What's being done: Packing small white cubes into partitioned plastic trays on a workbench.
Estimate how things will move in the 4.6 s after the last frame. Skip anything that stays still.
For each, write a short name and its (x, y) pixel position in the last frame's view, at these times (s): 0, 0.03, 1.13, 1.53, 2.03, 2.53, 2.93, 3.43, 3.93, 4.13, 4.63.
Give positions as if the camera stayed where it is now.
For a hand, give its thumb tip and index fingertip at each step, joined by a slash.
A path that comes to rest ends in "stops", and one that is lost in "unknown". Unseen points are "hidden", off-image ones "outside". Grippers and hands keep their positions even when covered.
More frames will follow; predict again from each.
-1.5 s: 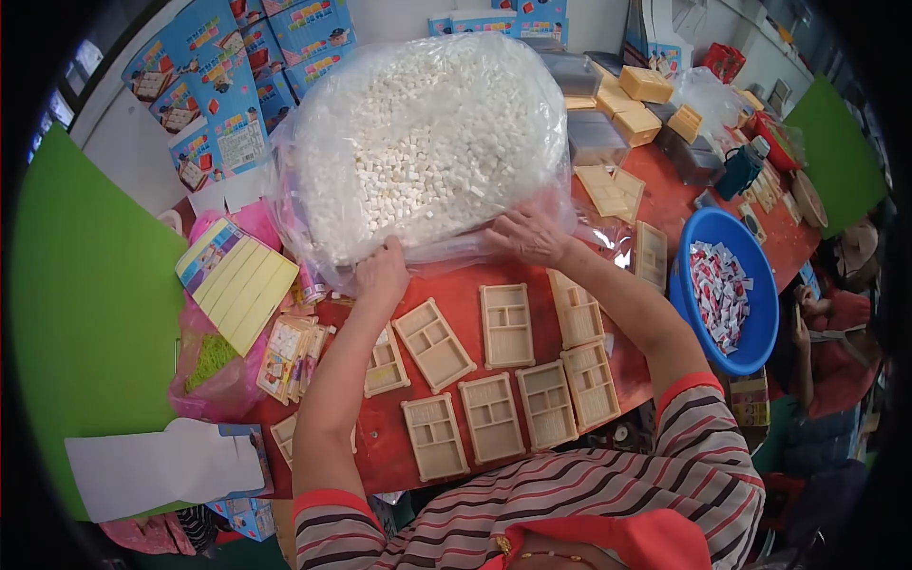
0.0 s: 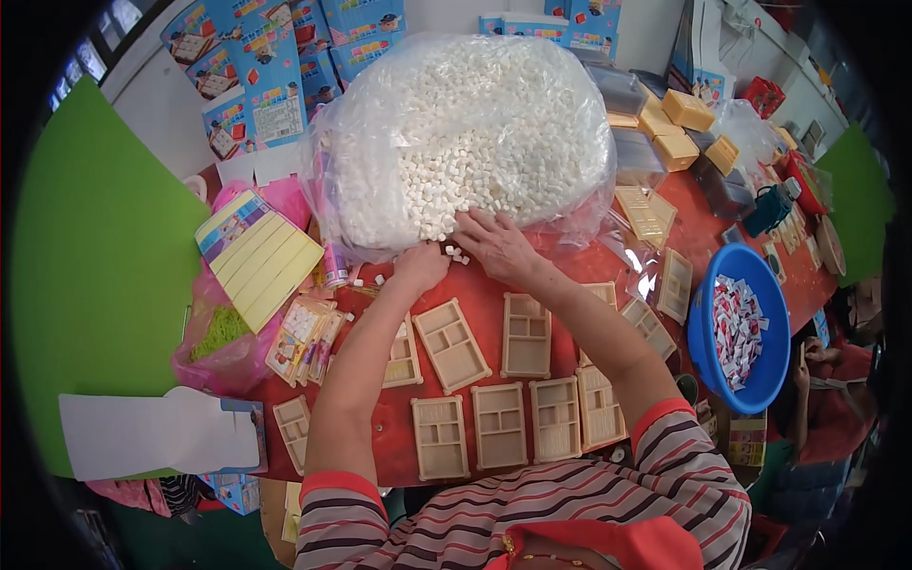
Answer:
left hand: (445, 251)/(432, 237) (444, 258)/(433, 244) (388, 383)/(388, 371) (383, 394)/(382, 382) (351, 325)/(344, 310) (348, 324)/(344, 316) (380, 335)/(377, 328) (454, 376)/(446, 367) (398, 278)/(390, 273) (398, 277)/(390, 271) (397, 282)/(393, 279)
right hand: (475, 251)/(455, 233) (476, 250)/(455, 233) (382, 284)/(379, 276) (368, 284)/(367, 274) (424, 293)/(424, 288) (446, 314)/(448, 306) (440, 297)/(444, 291) (465, 356)/(469, 348) (451, 273)/(456, 257) (445, 274)/(448, 255) (454, 281)/(456, 276)

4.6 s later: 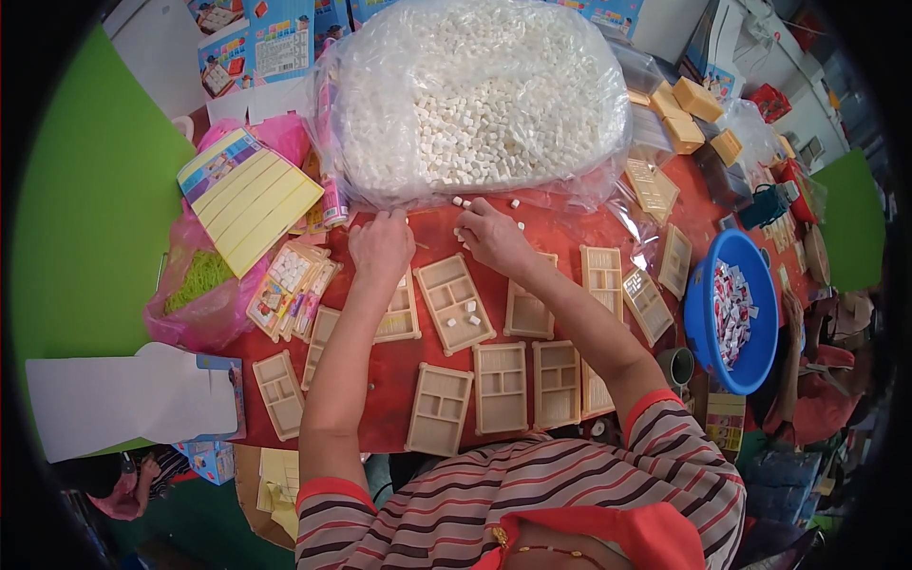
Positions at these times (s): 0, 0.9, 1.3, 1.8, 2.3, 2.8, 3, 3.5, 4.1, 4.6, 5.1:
beige partitioned plastic tray: (455, 304) (455, 304) (455, 304) (455, 304) (459, 306) (468, 267) (463, 247) (462, 241) (465, 256) (461, 254) (468, 249)
left hand: (401, 228)/(396, 225) (461, 212)/(467, 201) (458, 210)/(462, 202) (465, 310)/(466, 300) (454, 262)/(464, 249) (430, 244)/(431, 235) (426, 244)/(425, 236) (423, 244)/(417, 243) (439, 249)/(431, 245) (437, 240)/(433, 237) (454, 239)/(464, 224)
right hand: (462, 232)/(464, 227) (473, 246)/(466, 240) (474, 328)/(461, 322) (507, 216)/(511, 202) (491, 258)/(486, 250) (514, 233)/(516, 226) (492, 229)/(489, 222) (469, 300)/(469, 294) (494, 229)/(496, 222) (490, 224)/(494, 224) (492, 201)/(496, 198)

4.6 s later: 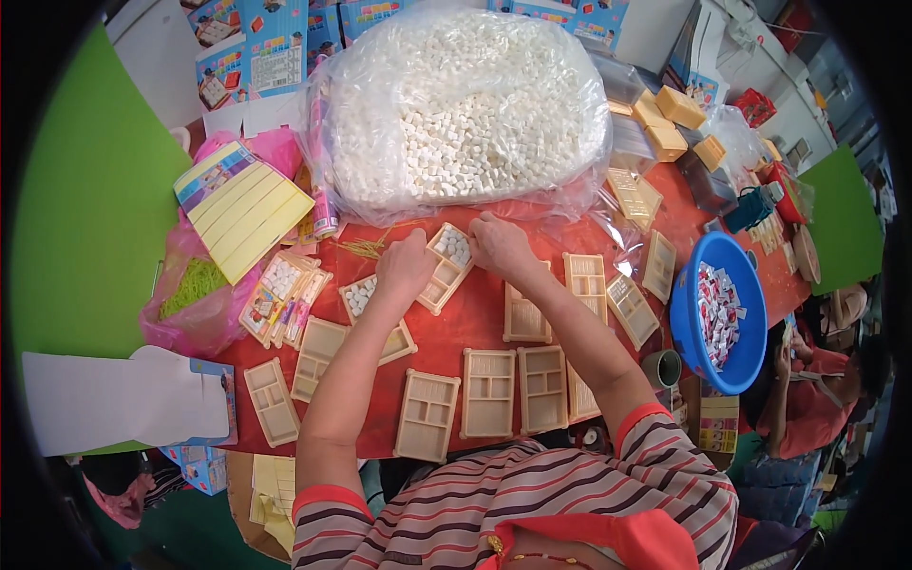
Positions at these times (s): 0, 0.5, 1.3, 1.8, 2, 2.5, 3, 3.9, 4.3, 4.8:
beige partitioned plastic tray: (445, 266) (450, 260) (450, 188) (457, 211) (455, 226) (444, 242) (446, 287) (433, 309) (428, 302) (428, 302)
beige partitioned plastic tray: (527, 306) (527, 306) (527, 306) (527, 306) (527, 306) (527, 306) (527, 306) (527, 306) (514, 296) (452, 225)
left hand: (421, 253)/(418, 251) (437, 252)/(447, 237) (438, 187)/(443, 175) (442, 203)/(438, 187) (438, 224)/(436, 205) (431, 241)/(430, 224) (434, 282)/(429, 262) (448, 301)/(431, 263) (452, 291)/(440, 256) (472, 244)/(463, 218)
right hand: (473, 237)/(477, 237) (474, 215)/(478, 211) (452, 143)/(445, 142) (463, 183)/(452, 175) (465, 161)/(455, 155) (452, 173)/(452, 173) (457, 236)/(454, 230) (456, 287)/(443, 257) (522, 259)/(523, 253) (496, 214)/(496, 216)

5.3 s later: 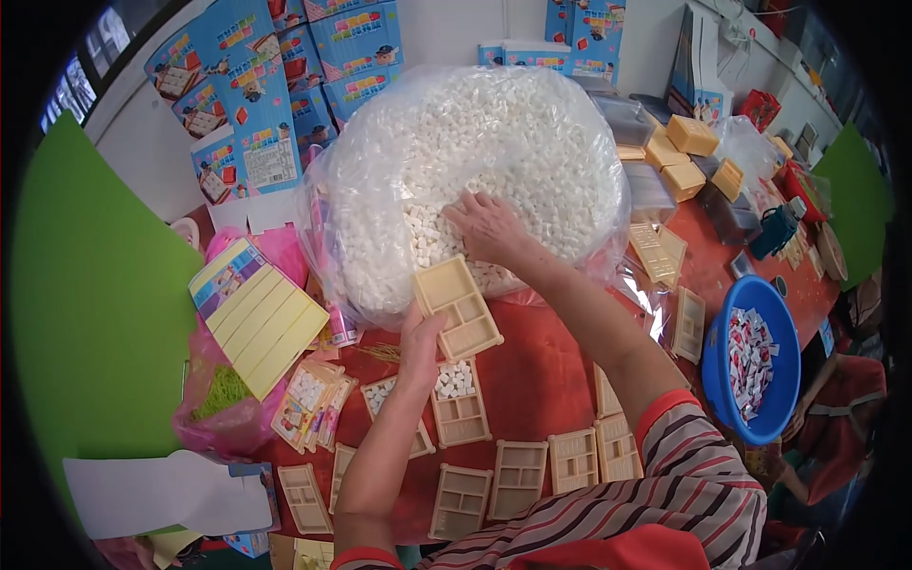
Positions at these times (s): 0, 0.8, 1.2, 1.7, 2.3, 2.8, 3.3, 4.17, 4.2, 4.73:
beige partitioned plastic tray: (457, 308) (468, 271) (470, 273) (484, 305) (517, 380) (514, 386) (514, 381) (512, 387) stops
left hand: (439, 311)/(439, 286) (455, 264)/(453, 250) (453, 267)/(451, 249) (472, 299)/(466, 274) (511, 375)/(503, 348) (504, 388)/(480, 354) (513, 394)/(510, 367) (493, 390)/(492, 364) (494, 390)/(493, 364) (495, 403)/(493, 378)
right hand: (466, 227)/(453, 211) (459, 237)/(445, 229) (469, 207)/(462, 203) (483, 277)/(468, 266) (529, 347)/(522, 328) (541, 348)/(534, 334) (529, 350)/(530, 343) (531, 383)/(534, 379) (532, 385)/(534, 381) (538, 354)/(539, 347)

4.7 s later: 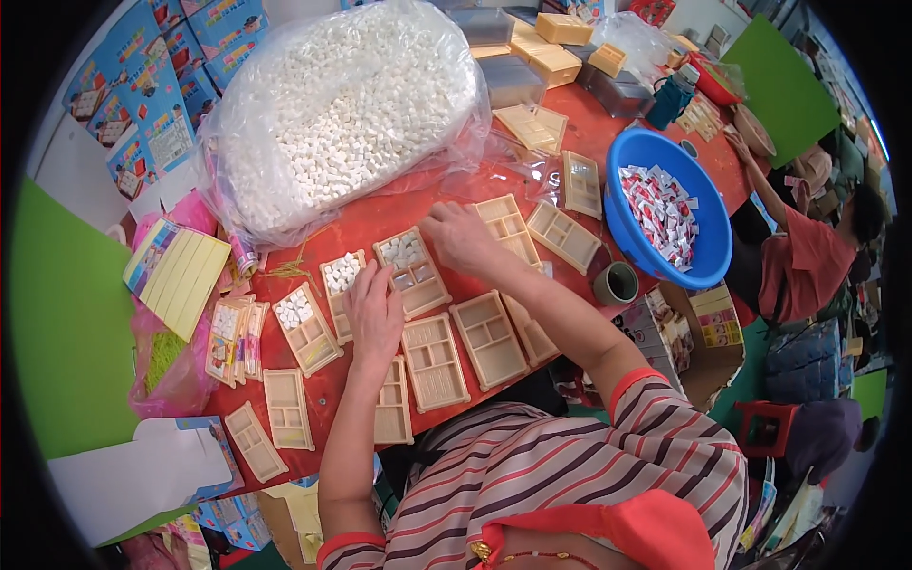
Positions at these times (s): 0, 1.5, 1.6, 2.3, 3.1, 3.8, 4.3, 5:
beige partitioned plastic tray: (506, 232) (324, 197) (320, 193) (342, 188) (345, 181) (394, 210) (463, 244) (462, 245)
left hand: (395, 290)/(387, 267) (324, 207)/(315, 193) (317, 208)/(306, 193) (326, 190)/(316, 162) (330, 182)/(317, 159) (378, 212)/(361, 181) (448, 246)/(425, 221) (415, 234)/(406, 212)
right hand: (427, 236)/(428, 230) (377, 162)/(375, 147) (372, 152)/(368, 137) (334, 130)/(326, 130) (342, 129)/(335, 128) (395, 160)/(383, 151) (464, 210)/(452, 197) (464, 209)/(452, 201)

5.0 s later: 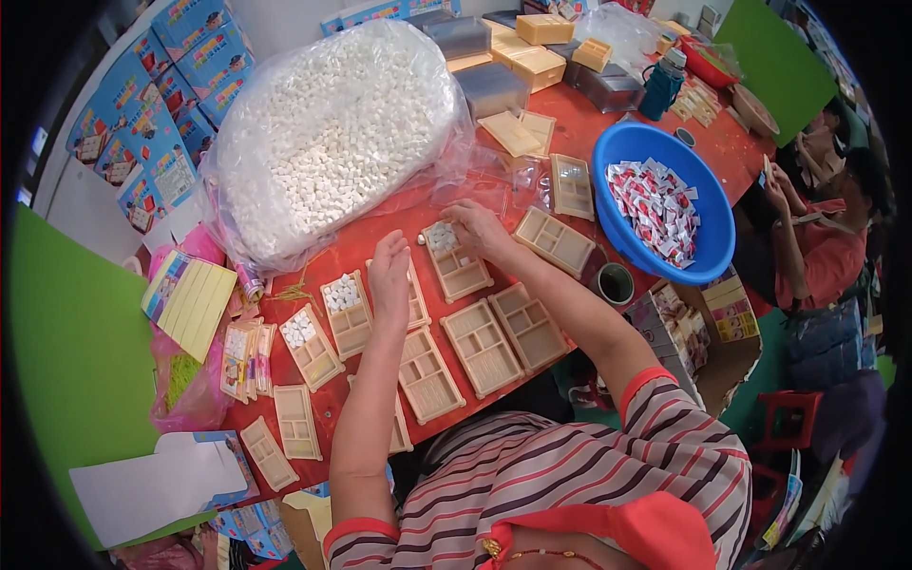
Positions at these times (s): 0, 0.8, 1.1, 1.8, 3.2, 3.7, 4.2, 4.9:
beige partitioned plastic tray: (456, 258) (451, 266) (445, 274) (447, 270) (455, 271) (447, 265) (426, 257) (426, 257)
beige partitioned plastic tray: (482, 349) (482, 349) (482, 349) (482, 349) (482, 349) (482, 350) (462, 288) (310, 231)
left hand: (405, 252)/(398, 231) (413, 244)/(407, 237) (424, 255)/(418, 248) (426, 267)/(414, 230) (443, 267)/(431, 225) (441, 271)/(427, 233) (402, 298)/(386, 265) (308, 244)/(300, 228)
right hand: (455, 222)/(443, 215) (455, 250)/(447, 235) (447, 248)/(439, 232) (468, 243)/(468, 236) (455, 240)/(456, 237) (483, 312)/(481, 307) (500, 255)/(501, 252) (373, 202)/(373, 193)

